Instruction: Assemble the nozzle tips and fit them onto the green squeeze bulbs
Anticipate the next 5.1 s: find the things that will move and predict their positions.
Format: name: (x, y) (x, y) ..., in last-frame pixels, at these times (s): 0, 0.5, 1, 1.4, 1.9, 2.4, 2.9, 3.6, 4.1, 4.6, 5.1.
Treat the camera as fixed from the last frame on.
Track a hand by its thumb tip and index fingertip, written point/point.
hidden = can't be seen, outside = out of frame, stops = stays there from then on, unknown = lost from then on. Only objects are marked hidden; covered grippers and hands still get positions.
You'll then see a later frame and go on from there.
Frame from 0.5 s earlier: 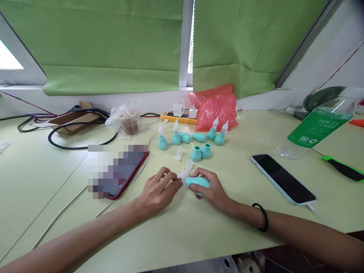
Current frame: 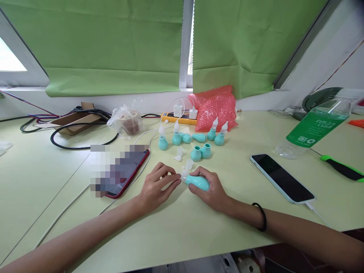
green squeeze bulb: (198, 183) (197, 185) (200, 180) (202, 178) (197, 195) (204, 204) (208, 163) (202, 164) stops
green squeeze bulb: (176, 139) (176, 139) (176, 139) (176, 139) (176, 139) (176, 139) (176, 139) (176, 139) (176, 139) (177, 133) (194, 221)
white nozzle tip: (176, 126) (176, 126) (176, 126) (176, 126) (176, 126) (176, 126) (176, 126) (176, 126) (176, 126) (181, 117) (169, 195)
clear plastic collar: (184, 179) (182, 180) (184, 176) (186, 174) (180, 200) (186, 224) (173, 174) (174, 174) hidden hidden hidden
clear plastic collar: hidden hidden hidden hidden hidden hidden hidden hidden hidden (179, 123) (178, 202)
left hand: (179, 181)/(182, 177) (177, 183)/(177, 185) (175, 178)/(176, 183) (171, 172)/(175, 173) (190, 208)/(176, 201) (191, 234)/(181, 229) (174, 177)/(175, 168) (175, 181)/(182, 174) (175, 185)/(185, 175) (172, 180)/(178, 175) (169, 200)/(169, 198)
right hand: (190, 185)/(194, 182) (190, 190)/(193, 185) (191, 179)/(196, 177) (193, 183)/(197, 175) (189, 207)/(188, 195) (202, 219)/(196, 213) (204, 160)/(208, 154) (200, 162)/(201, 157) (182, 138)/(182, 123) (178, 121)/(183, 124) (175, 213)/(185, 212)

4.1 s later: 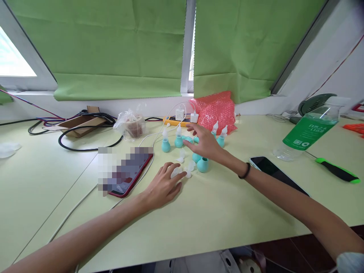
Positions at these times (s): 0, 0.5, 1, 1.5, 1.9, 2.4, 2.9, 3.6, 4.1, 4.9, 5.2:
green squeeze bulb: (179, 142) (181, 136) (199, 216) (197, 213) (193, 203) (196, 198) (196, 197) (196, 198) (195, 196) (201, 195) (201, 195)
white nozzle tip: (179, 130) (184, 121) (176, 192) (170, 180) (176, 168) stops
clear plastic collar: hidden (183, 127) (183, 199) (181, 200) (184, 184) (187, 179) (187, 179) (188, 180) (189, 178) stops
left hand: (180, 184)/(189, 175) (176, 180)/(182, 175) (177, 195)/(176, 195) (175, 165)/(168, 185) (173, 167)/(167, 171) (186, 183)/(185, 183) (185, 184)/(187, 181) (184, 182)/(188, 184) (183, 184)/(186, 182) (178, 180)/(176, 183) (168, 168)/(169, 169)
right hand: (185, 141)/(185, 127) (182, 124)/(186, 127) (181, 208)/(190, 208) (181, 208)/(182, 207) (187, 182)/(178, 186) (188, 173)/(186, 183) (189, 173)/(188, 182) (190, 175)/(187, 184) (191, 172)/(189, 182) (192, 171)/(194, 181) (193, 183)/(195, 181)

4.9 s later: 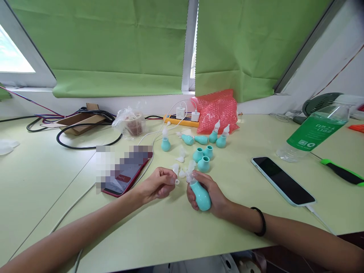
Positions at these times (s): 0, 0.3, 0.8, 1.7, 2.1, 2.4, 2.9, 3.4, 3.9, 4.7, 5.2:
green squeeze bulb: (201, 196) (201, 197) (193, 199) (198, 200) (199, 134) (190, 141) (188, 147) stops
green squeeze bulb: (188, 140) (188, 140) (188, 140) (188, 140) (188, 140) (188, 140) (188, 140) (188, 140) (185, 128) (205, 197) (206, 194)
clear plastic collar: (191, 178) (191, 178) (180, 190) (174, 180) (180, 178) (178, 176) (178, 176) (178, 176) hidden hidden hidden
left hand: (177, 181)/(175, 183) (168, 167)/(168, 169) (179, 176)/(177, 183) (184, 182)/(175, 194) (183, 184)/(185, 173) (180, 181)/(182, 167) (179, 184)/(182, 167) (178, 182)/(184, 167) (173, 181)/(178, 160) (184, 177)/(171, 200) (182, 175)/(171, 198)
right hand: (192, 171)/(194, 182) (193, 184)/(195, 182) (179, 199)/(183, 193) (186, 210)/(183, 201) (192, 133)/(190, 129) (187, 141)/(188, 138) (186, 147)/(187, 143) (183, 139)/(184, 133) (187, 130)/(188, 126) (193, 201)/(194, 190) (193, 200)/(195, 189)

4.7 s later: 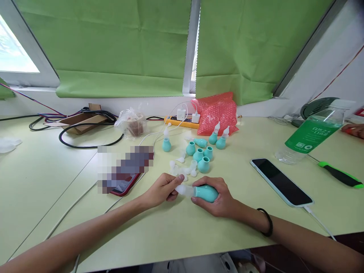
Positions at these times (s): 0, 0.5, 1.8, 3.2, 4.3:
green squeeze bulb: (206, 193) (207, 191) (201, 196) (201, 196) (209, 183)
clear plastic collar: (191, 192) (192, 190) (192, 183) (193, 183) (197, 171)
left hand: (184, 176)/(172, 198) (184, 174)/(173, 196) (186, 182)/(186, 191) (188, 183)/(189, 188) (184, 189)/(183, 192)
right hand: (193, 199)/(195, 188) (194, 199)/(196, 188) (196, 184)/(193, 188) (196, 186)/(193, 187) (201, 168)/(198, 180)

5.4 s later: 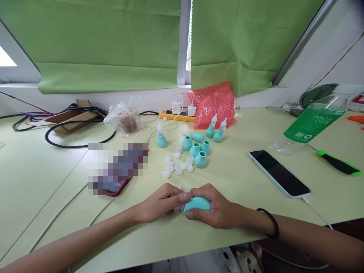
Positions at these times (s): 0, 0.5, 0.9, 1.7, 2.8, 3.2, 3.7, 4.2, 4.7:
green squeeze bulb: (198, 205) (198, 216) (194, 199) (226, 148) (213, 158) stops
green squeeze bulb: (218, 136) (218, 136) (218, 136) (218, 136) (218, 136) (218, 136) (224, 134) (221, 148) (192, 185)
white nozzle tip: (224, 124) (224, 124) (224, 124) (224, 124) (224, 124) (224, 124) (219, 121) (200, 137) (170, 192)
clear plastic collar: (180, 206) (173, 200) (163, 159) hidden hidden hidden hidden hidden hidden
left hand: (191, 195)/(175, 212) (184, 184)/(167, 209) (169, 156)/(165, 169) (175, 177)/(179, 169) (177, 184)/(180, 184) (178, 188)/(182, 187) (177, 189)/(181, 189) (175, 180)/(173, 177) (178, 178)/(166, 200)
right hand: (186, 216)/(185, 212) (188, 227)/(189, 222) (187, 206)/(186, 201) (225, 143)/(224, 143) (219, 136)/(217, 129) (214, 140)/(219, 128) (219, 140)/(219, 135) (214, 158)/(224, 156) (194, 193)/(200, 192)

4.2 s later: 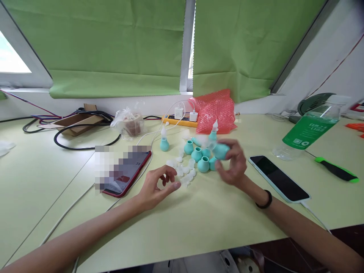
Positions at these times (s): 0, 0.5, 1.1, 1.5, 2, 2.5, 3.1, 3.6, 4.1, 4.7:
green squeeze bulb: (222, 152) (195, 185) (202, 174) (201, 178) (197, 184) (197, 184) (198, 184) (198, 182) (199, 183) (196, 192)
white nozzle tip: (204, 142) (177, 190) (171, 169) hidden hidden hidden hidden hidden hidden hidden
left hand: (178, 182)/(177, 179) (181, 180)/(170, 201) (177, 171)/(172, 170) (176, 178)/(180, 173) (180, 185)/(181, 184) (181, 186)/(181, 187) (181, 185)/(183, 187) (177, 177)/(177, 179) (173, 172)/(172, 173) (191, 206)/(177, 198)
right hand: (215, 161)/(224, 160) (196, 195)/(202, 194) (197, 182)/(206, 175) (194, 182)/(195, 175) (190, 183)/(193, 182) (190, 184)/(193, 183) (191, 187)/(194, 185) (191, 180)/(194, 181) (193, 185)/(195, 183) (189, 200)/(185, 192)

